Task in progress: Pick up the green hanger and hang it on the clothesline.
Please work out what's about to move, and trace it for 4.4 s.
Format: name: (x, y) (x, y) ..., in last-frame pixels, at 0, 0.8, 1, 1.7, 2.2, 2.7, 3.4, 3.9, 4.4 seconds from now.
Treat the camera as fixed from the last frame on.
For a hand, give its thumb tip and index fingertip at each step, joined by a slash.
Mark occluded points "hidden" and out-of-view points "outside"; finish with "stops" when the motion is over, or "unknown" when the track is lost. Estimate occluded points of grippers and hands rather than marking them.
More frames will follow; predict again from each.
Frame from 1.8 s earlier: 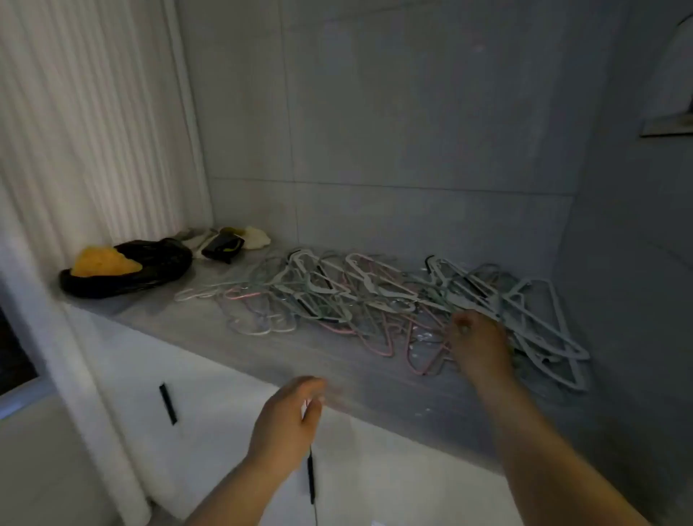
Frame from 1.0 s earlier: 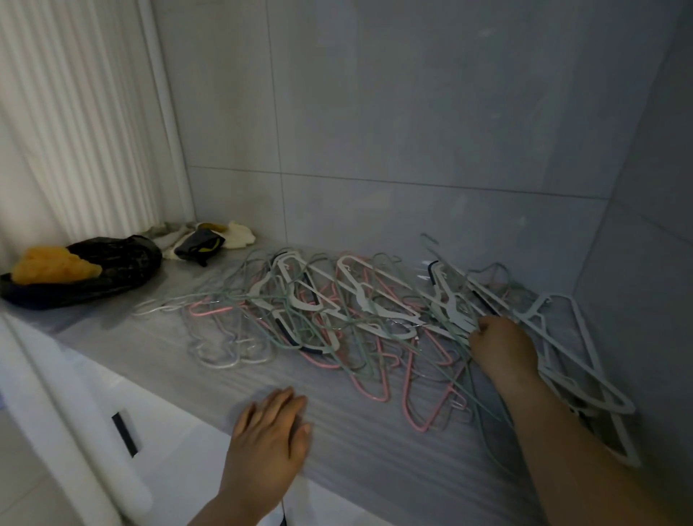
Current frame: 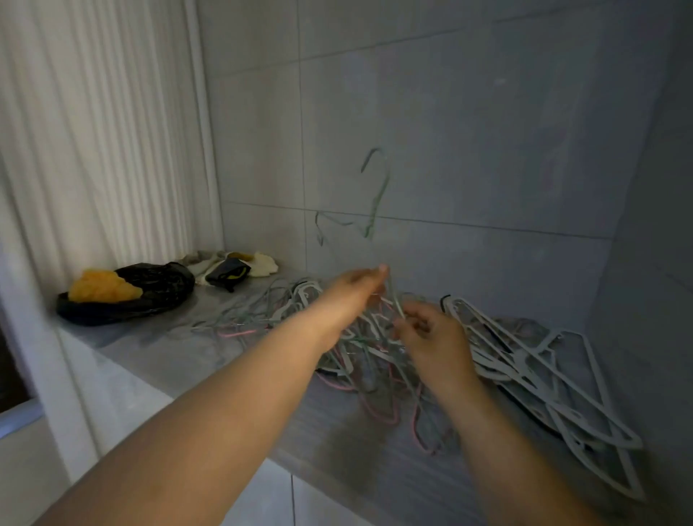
green wire hanger: (366, 264) (8, 362) hidden hidden hidden hidden hidden hidden hidden
left hand: (385, 266)/(389, 277) outside unknown
right hand: (396, 318)/(384, 311) (207, 321)/(221, 281) outside unknown

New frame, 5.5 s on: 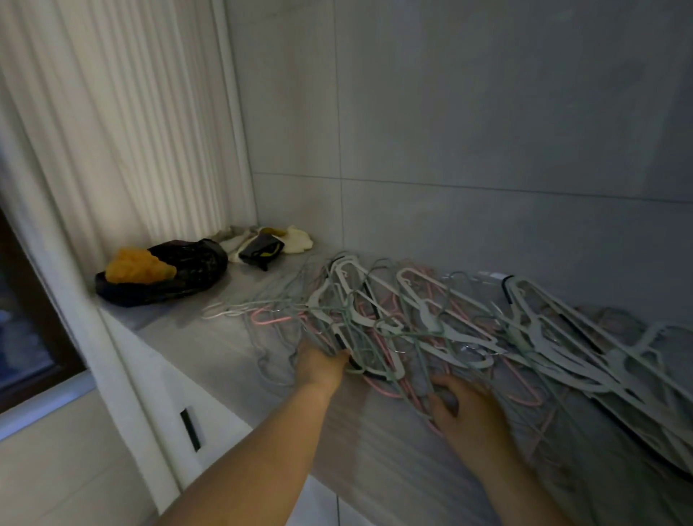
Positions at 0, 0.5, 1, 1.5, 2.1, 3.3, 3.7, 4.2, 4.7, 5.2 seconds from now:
green wire hanger: (298, 314) (292, 307) (222, 266) (186, 241) hidden hidden hidden hidden hidden hidden
left hand: (347, 350)/(323, 340) (302, 344)/(315, 340) (209, 328)/(220, 321) (35, 380)/(68, 392) unknown
right hand: (427, 390)/(425, 373) (427, 394)/(423, 373) (435, 388)/(430, 376) (320, 309)/(332, 267) unknown

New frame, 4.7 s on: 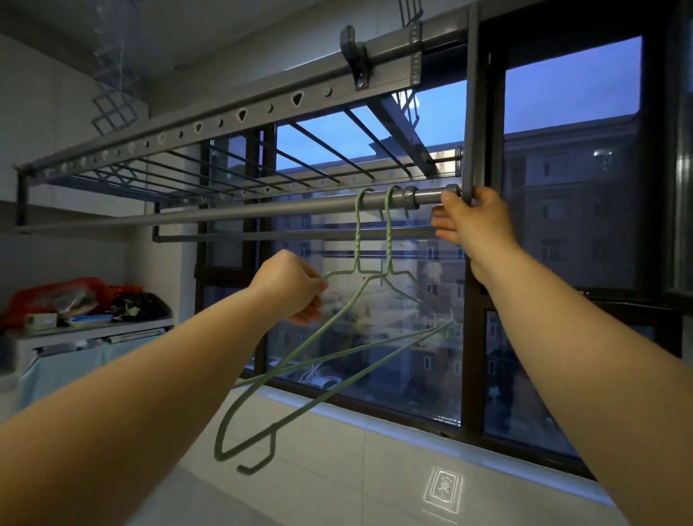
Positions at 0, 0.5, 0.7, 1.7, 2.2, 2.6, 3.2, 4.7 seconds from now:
green wire hanger: (346, 312) (355, 327) stops
left hand: (324, 280)/(323, 294) (325, 235)/(327, 238) (380, 240)/(388, 250) unknown
right hand: (443, 193)/(447, 186) (482, 202)/(481, 201) (532, 241)/(514, 246) unknown

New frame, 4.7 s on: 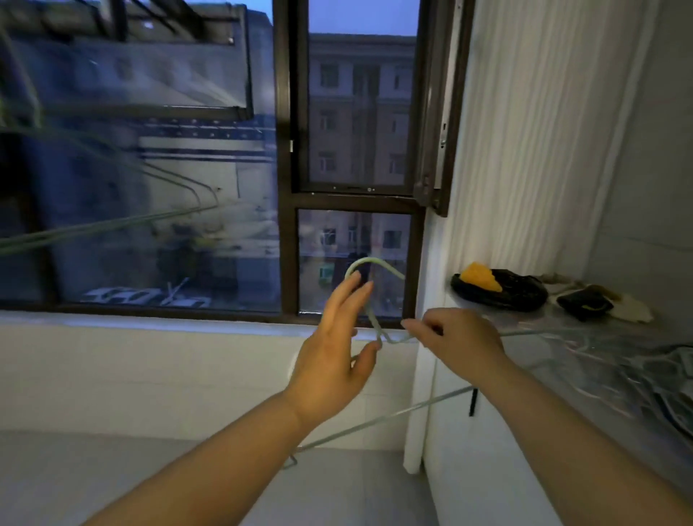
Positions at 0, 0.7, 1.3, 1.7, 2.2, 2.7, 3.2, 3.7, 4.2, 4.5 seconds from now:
green wire hanger: (390, 374) outside hidden outside outside outside outside outside stops
right hand: (400, 315)/(431, 343) outside outside outside outside outside outside (3, 133)/(48, 115) (289, 453)/(309, 438) outside

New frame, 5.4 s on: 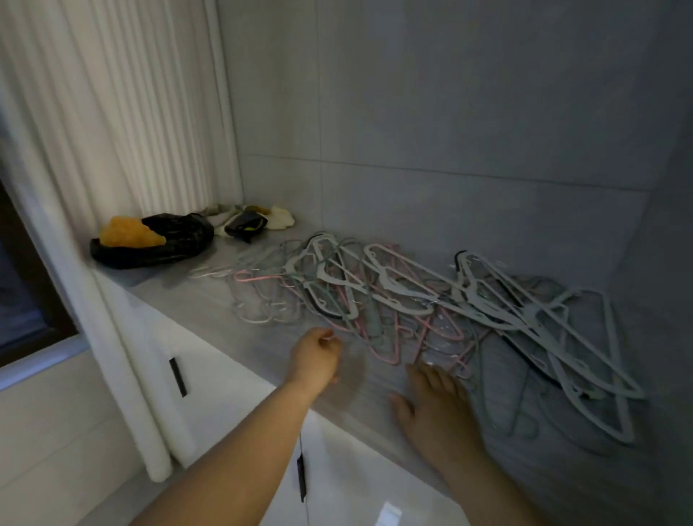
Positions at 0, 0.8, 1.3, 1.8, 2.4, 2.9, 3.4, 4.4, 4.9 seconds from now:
green wire hanger: (352, 298) (334, 281) (265, 265) (217, 302) hidden hidden hidden hidden hidden
left hand: (336, 336)/(341, 334) (332, 326)/(340, 321) (246, 323)/(256, 319) (87, 426)/(103, 442) unknown
right hand: (390, 382)/(404, 354) (385, 367)/(407, 348) (390, 376)/(406, 347) (323, 324)/(339, 268) unknown

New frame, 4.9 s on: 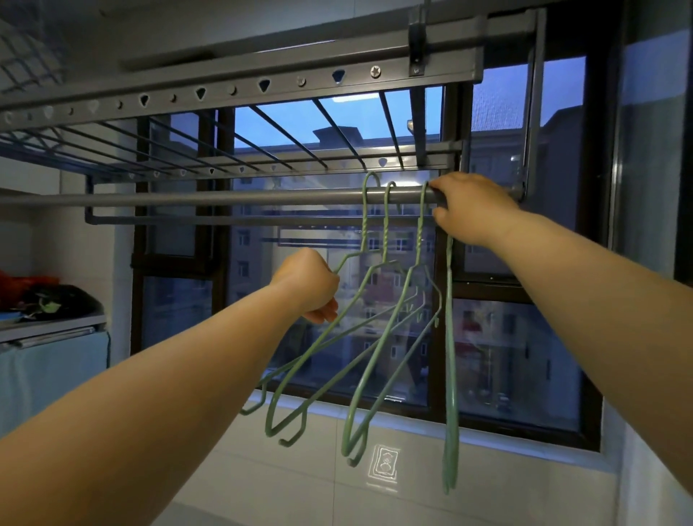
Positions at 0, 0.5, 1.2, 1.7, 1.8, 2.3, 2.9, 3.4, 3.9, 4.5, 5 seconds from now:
green wire hanger: (346, 304) (325, 307) (328, 325) (328, 325) (328, 325) hidden hidden hidden hidden hidden hidden
left hand: (334, 277)/(334, 301) (310, 287)/(311, 308) (273, 296)/(274, 323) (407, 504)/outside outside outside outside outside outside outside outside
right hand: (431, 204)/(428, 180) (423, 211)/(424, 179) (474, 215)/(476, 177) outside outside unknown

